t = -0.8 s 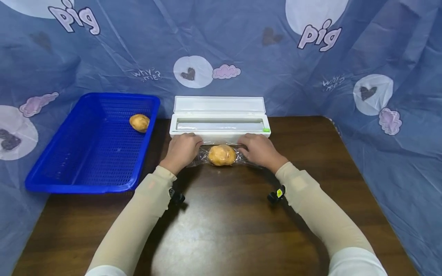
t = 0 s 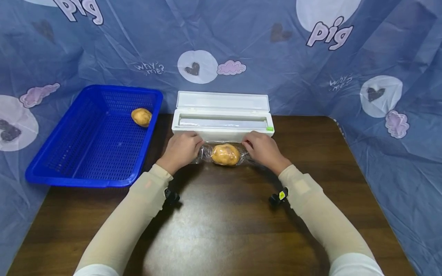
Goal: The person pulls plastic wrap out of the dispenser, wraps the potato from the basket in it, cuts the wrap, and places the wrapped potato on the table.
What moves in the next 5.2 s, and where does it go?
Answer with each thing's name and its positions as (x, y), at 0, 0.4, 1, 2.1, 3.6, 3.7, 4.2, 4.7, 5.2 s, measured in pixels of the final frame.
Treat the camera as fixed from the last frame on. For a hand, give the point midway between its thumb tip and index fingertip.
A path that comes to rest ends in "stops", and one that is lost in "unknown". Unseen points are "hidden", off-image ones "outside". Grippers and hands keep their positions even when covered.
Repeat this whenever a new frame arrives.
yellow potato: (226, 154) (226, 156) (222, 155) (224, 155) (222, 170) stops
clear plastic wrap sheet: (224, 153) (224, 155) (222, 155) (225, 154) (226, 177) (226, 177) (226, 177) (226, 175) (226, 173)
left hand: (201, 143) (198, 151) (198, 163) (217, 152) (217, 157) (217, 156) (218, 158) stops
right hand: (240, 143) (240, 155) (241, 155) (219, 151) (226, 166) (224, 167) (220, 170) (215, 175) (218, 175)

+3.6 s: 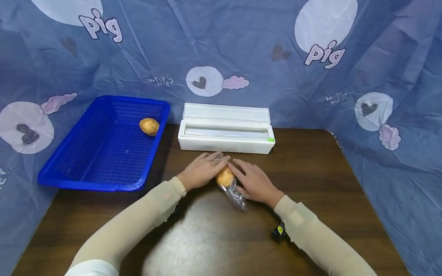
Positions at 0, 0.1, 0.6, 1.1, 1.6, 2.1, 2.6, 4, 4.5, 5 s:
left hand: (221, 164) (221, 163) (222, 166) (221, 167) (221, 167) (221, 169) (223, 169) (223, 174) (227, 178) (226, 174)
right hand: (229, 174) (227, 174) (223, 177) (219, 182) (222, 182) (223, 174) (218, 166) (217, 169) (217, 169) (228, 158)

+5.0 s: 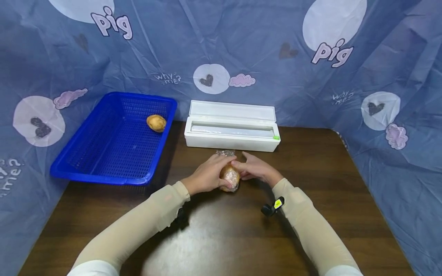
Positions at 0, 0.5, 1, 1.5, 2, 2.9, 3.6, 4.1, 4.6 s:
left hand: (231, 171) (227, 164) (217, 158) (224, 163) (224, 164) (226, 166) (227, 170) (223, 173) (222, 177)
right hand: (234, 155) (231, 155) (230, 160) (230, 162) (228, 163) (227, 167) (228, 167) (226, 164) (223, 175)

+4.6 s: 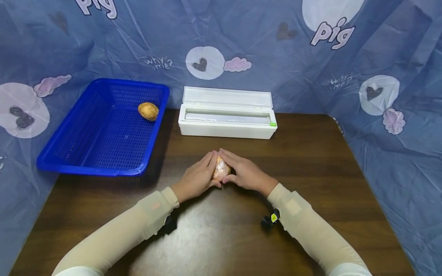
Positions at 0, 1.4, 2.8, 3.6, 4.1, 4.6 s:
yellow potato: (221, 169) (220, 169) (263, 134) (296, 125) (295, 130) (296, 131)
clear plastic wrap sheet: (221, 169) (220, 169) (263, 134) (296, 125) (295, 130) (296, 131)
left hand: (218, 167) (216, 169) (212, 172) (210, 179) (210, 184) (208, 184)
right hand: (219, 164) (217, 167) (259, 132) (291, 123) (292, 128) (292, 129)

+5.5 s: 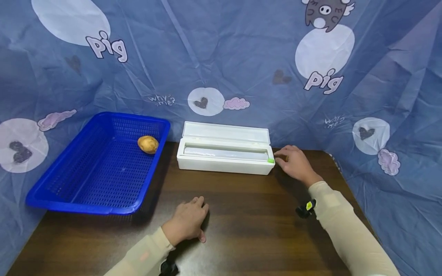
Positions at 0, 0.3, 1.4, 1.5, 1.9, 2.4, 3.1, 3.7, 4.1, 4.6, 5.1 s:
left hand: (205, 220) (205, 218) (208, 201) (208, 191) (205, 174) (199, 161) (193, 149) (198, 152) (187, 149) (184, 146) (185, 142)
right hand: (270, 156) (263, 158) (262, 158) (260, 158) (260, 158) (261, 158) (262, 154) (262, 154) (262, 151) (264, 151) (265, 148)

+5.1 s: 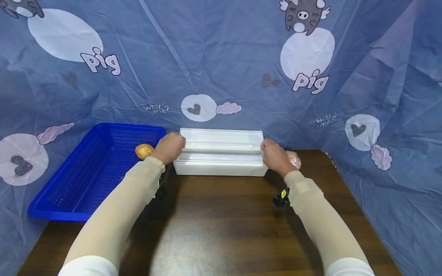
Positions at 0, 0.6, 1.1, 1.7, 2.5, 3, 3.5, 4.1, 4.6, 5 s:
left hand: (180, 147) (181, 146) (182, 146) (181, 143) (179, 140) (177, 136) (178, 133) stops
right hand: (260, 150) (258, 146) (256, 146) (256, 145) (258, 141) (259, 138) (261, 136) (263, 137) (265, 135) (266, 135)

